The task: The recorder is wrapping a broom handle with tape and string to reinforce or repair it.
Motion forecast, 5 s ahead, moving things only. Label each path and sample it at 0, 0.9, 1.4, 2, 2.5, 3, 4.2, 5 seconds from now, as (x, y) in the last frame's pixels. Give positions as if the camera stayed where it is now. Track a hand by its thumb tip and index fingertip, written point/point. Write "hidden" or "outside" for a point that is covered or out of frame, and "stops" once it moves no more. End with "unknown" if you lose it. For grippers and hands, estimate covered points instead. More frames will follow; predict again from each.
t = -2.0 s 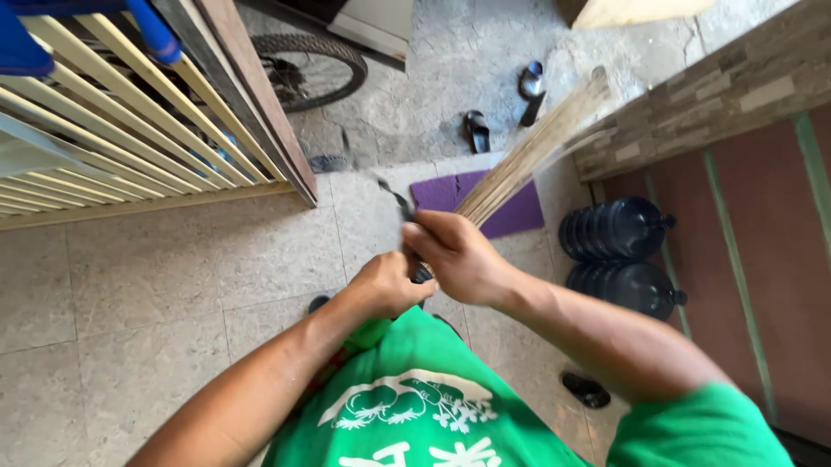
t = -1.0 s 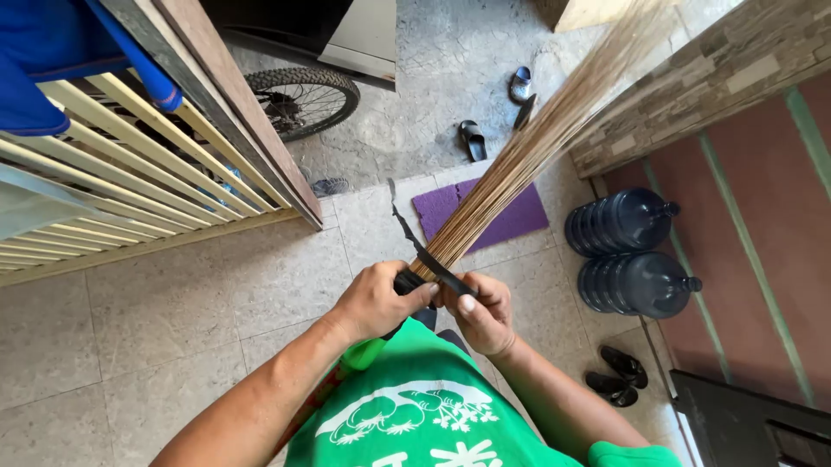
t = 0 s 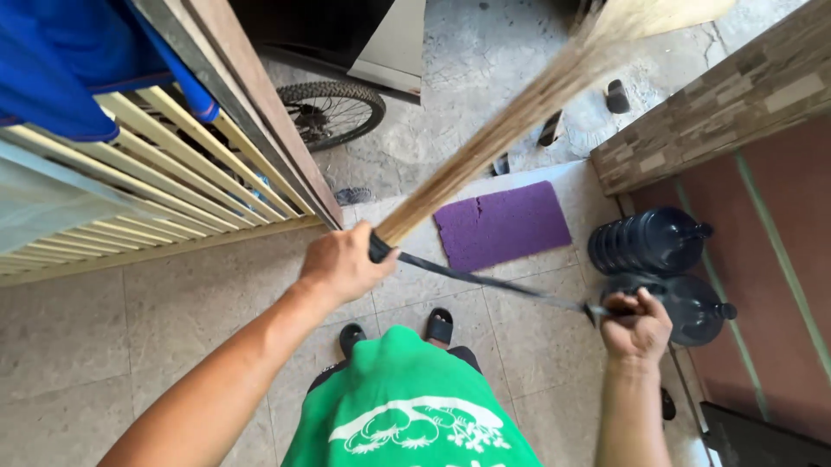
stick broom with red patterned handle: (386, 239) (456, 350) (461, 368) (444, 347) (425, 288) (413, 252) (382, 248) (380, 258)
black rubber strip: (487, 282) (344, 296) (428, 322) (410, 278) (411, 271) (426, 227) (441, 233) (409, 270)
left hand: (400, 259)/(373, 249) (433, 334)/(423, 323) (436, 352)/(428, 333) (424, 337)/(418, 317) (426, 316)/(399, 296) (416, 276)/(387, 262) (400, 262)/(378, 274) (399, 280)/(384, 278)
right hand: (644, 287)/(643, 296) (449, 257)/(432, 254) (441, 350)/(433, 363) (425, 314)/(418, 307) (403, 257)/(420, 231) (425, 290)/(432, 286) (492, 247)/(488, 242) (424, 267)/(399, 237)

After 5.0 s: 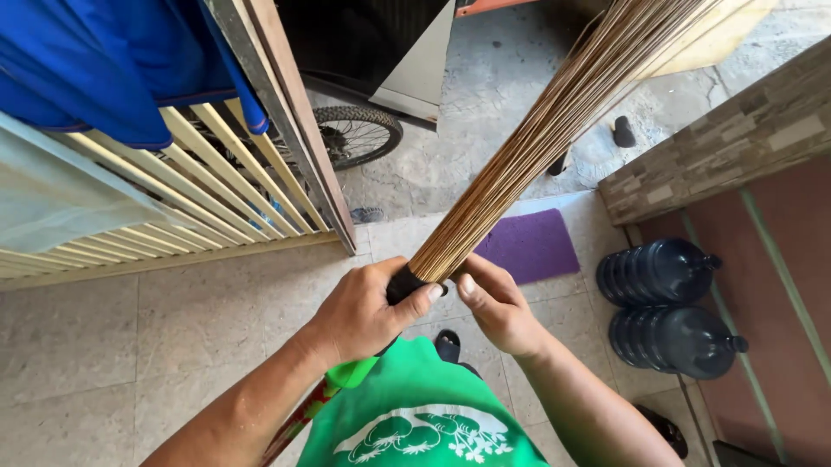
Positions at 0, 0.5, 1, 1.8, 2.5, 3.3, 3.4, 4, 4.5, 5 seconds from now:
stick broom with red patterned handle: (418, 274) (403, 289) (434, 311) (417, 256) (423, 268) (434, 268) (434, 266) (427, 236) (424, 262) (440, 292)
black rubber strip: (444, 287) (437, 299) (443, 325) (433, 273) (438, 286) (428, 285) (427, 281) (437, 253) (437, 276) (439, 309)
left hand: (439, 294)/(419, 293) (402, 293)/(411, 322) (382, 320)/(448, 353) (419, 276)/(401, 265) (419, 314)/(408, 295) (446, 334)/(412, 279) (430, 309)/(404, 273) (398, 267)/(382, 241) (417, 328)/(407, 303) (409, 365)/(433, 363)
right hand: (460, 283)/(434, 255) (458, 304)/(473, 317) (457, 308)/(433, 269) (444, 274)/(439, 265) (450, 279)/(452, 285) (441, 273)/(434, 266) (444, 274)/(438, 261) (447, 265)/(443, 269) (460, 269)/(461, 261) (453, 314)/(432, 284)

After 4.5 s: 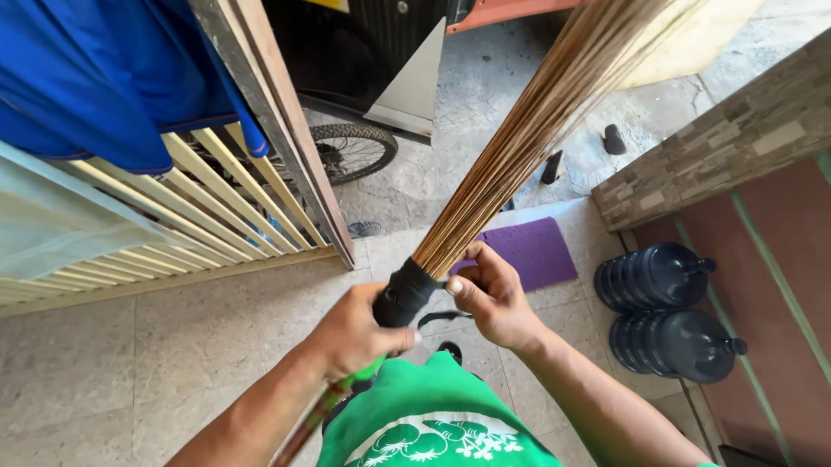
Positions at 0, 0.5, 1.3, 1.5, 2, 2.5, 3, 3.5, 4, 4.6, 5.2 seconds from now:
stick broom with red patterned handle: (421, 271) (436, 299) (430, 266) (430, 265) (440, 274) (443, 298) (436, 263) (444, 271) (454, 299) (458, 288) (444, 280)
black rubber strip: (434, 284) (437, 316) (438, 278) (439, 278) (444, 288) (443, 319) (440, 277) (444, 288) (455, 321) (453, 310) (448, 304)
left hand: (416, 336)/(405, 312) (408, 372)/(432, 370) (407, 306)/(396, 276) (398, 299)/(390, 270) (421, 332)/(410, 304) (420, 377)/(434, 360) (413, 304)/(397, 275) (420, 324)/(410, 294) (438, 374)/(441, 340) (426, 361)/(443, 337) (430, 341)/(410, 310)
right hand: (456, 276)/(456, 269) (450, 321)/(429, 293) (452, 283)/(451, 294) (451, 282)/(447, 293) (464, 286)/(466, 284) (459, 324)/(435, 296) (452, 282)/(447, 273) (463, 294)/(471, 304) (478, 326)/(477, 311) (457, 323)/(437, 284) (463, 313)/(450, 280)

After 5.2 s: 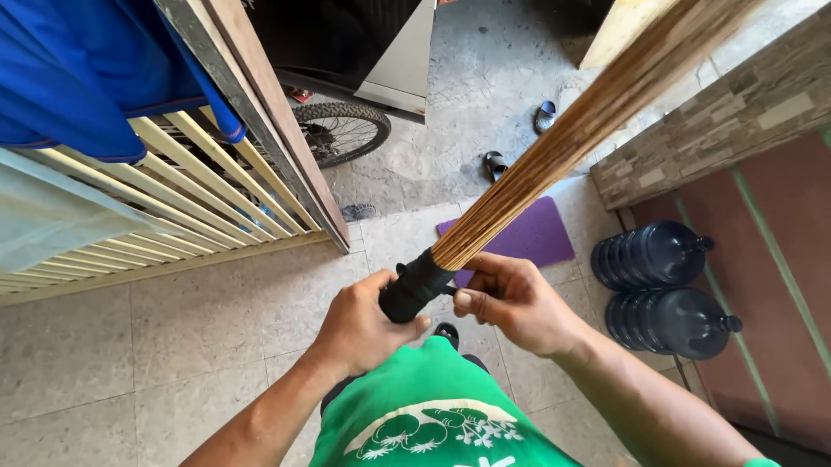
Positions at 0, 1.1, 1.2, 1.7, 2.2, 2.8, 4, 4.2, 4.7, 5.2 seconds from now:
stick broom with red patterned handle: (439, 262) (450, 259) (454, 264) (466, 311) (464, 268) (482, 273) (464, 269) (449, 269) (438, 258) (457, 293)
black rubber strip: (443, 287) (440, 280) (443, 284) (455, 338) (453, 298) (465, 304) (446, 295) (438, 293) (443, 287) (445, 318)
left hand: (425, 325)/(405, 294) (413, 312)/(401, 280) (415, 324)/(404, 291) (423, 409)/(445, 377) (399, 343)/(440, 336) (437, 364)/(421, 340) (435, 330)/(395, 251) (452, 334)/(449, 275) (421, 300)/(408, 281) (438, 363)/(442, 348)
right hand: (459, 296)/(444, 262) (459, 287)/(446, 272) (464, 292)/(450, 276) (479, 344)/(442, 295) (462, 307)/(444, 282) (491, 311)/(467, 271) (458, 313)/(445, 292) (446, 311)/(435, 288) (469, 308)/(465, 313) (466, 321)/(436, 267)

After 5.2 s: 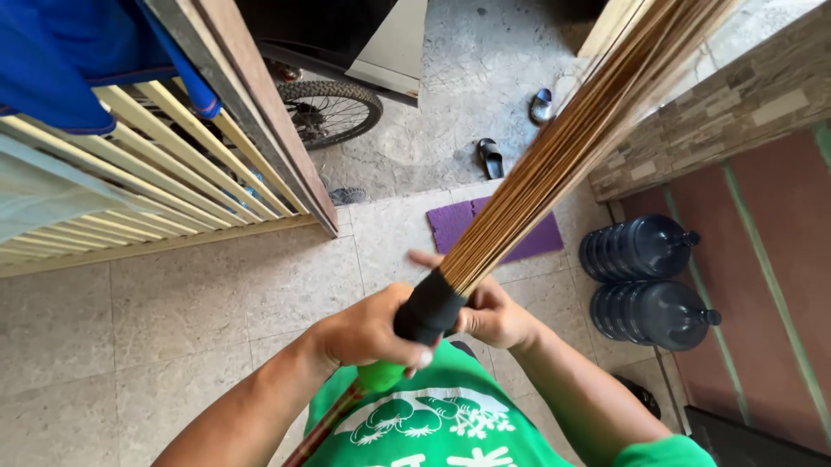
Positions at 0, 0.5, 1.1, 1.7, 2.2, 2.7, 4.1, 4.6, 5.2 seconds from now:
stick broom with red patterned handle: (449, 283) (466, 215) (496, 243) (469, 214) (472, 235) (464, 155) (483, 136) (463, 129) (506, 160)
black rubber strip: (436, 307) (445, 245) (467, 280) (444, 241) (448, 273) (455, 174) (456, 202) (467, 198) (468, 219)
left hand: (427, 353)/(432, 337) (438, 338)/(422, 302) (410, 382)/(417, 357) (439, 267)/(416, 234) (432, 338)/(439, 315) (524, 201)/(477, 59) (540, 127)/(516, 121) (552, 81)/(467, 40) (569, 120)/(530, 110)
right hand: (458, 312)/(429, 255) (460, 264)/(444, 237) (480, 306)/(454, 242) (456, 254)/(452, 233) (466, 305)/(431, 241) (438, 209)/(435, 174) (485, 199)/(477, 178) (455, 206)/(447, 196) (493, 202)/(493, 175)

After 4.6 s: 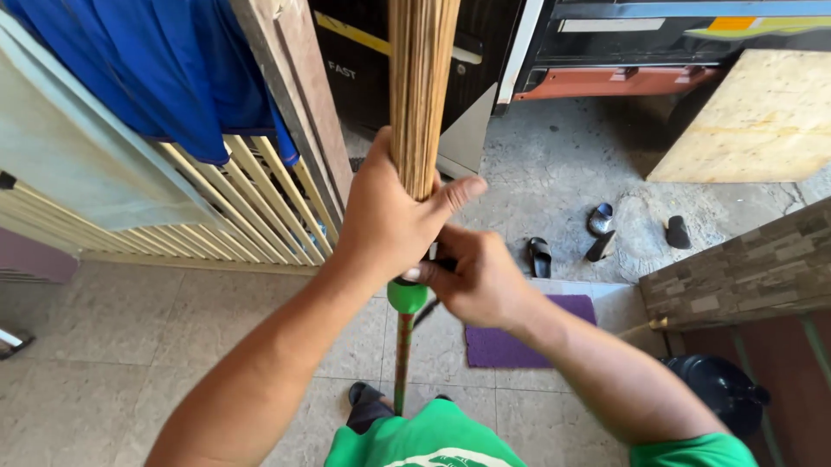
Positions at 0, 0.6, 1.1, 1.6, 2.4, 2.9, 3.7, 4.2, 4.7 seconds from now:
stick broom with red patterned handle: (415, 208) (431, 235) (409, 200) (412, 220) (411, 32) (440, 144) (497, 278) (502, 307) (500, 331)
black rubber strip: (435, 266) (425, 283) (434, 247) (404, 268) (410, 111) (431, 212) (457, 319) (464, 350) (460, 366)
left hand: (485, 184)/(430, 146) (481, 214)/(457, 202) (488, 179)/(437, 125) (461, 208)/(433, 200) outside (492, 99)/(460, 106) (426, 409)/(410, 388) outside/(393, 453) (416, 446)/(405, 438)
right hand: (423, 271)/(419, 261) (449, 272)/(453, 250) (410, 255)/(411, 236) (421, 263)/(421, 243) (424, 114)/(417, 120) (453, 232)/(451, 215) (456, 359)/(447, 329) (440, 432)/(416, 375) (448, 408)/(440, 380)

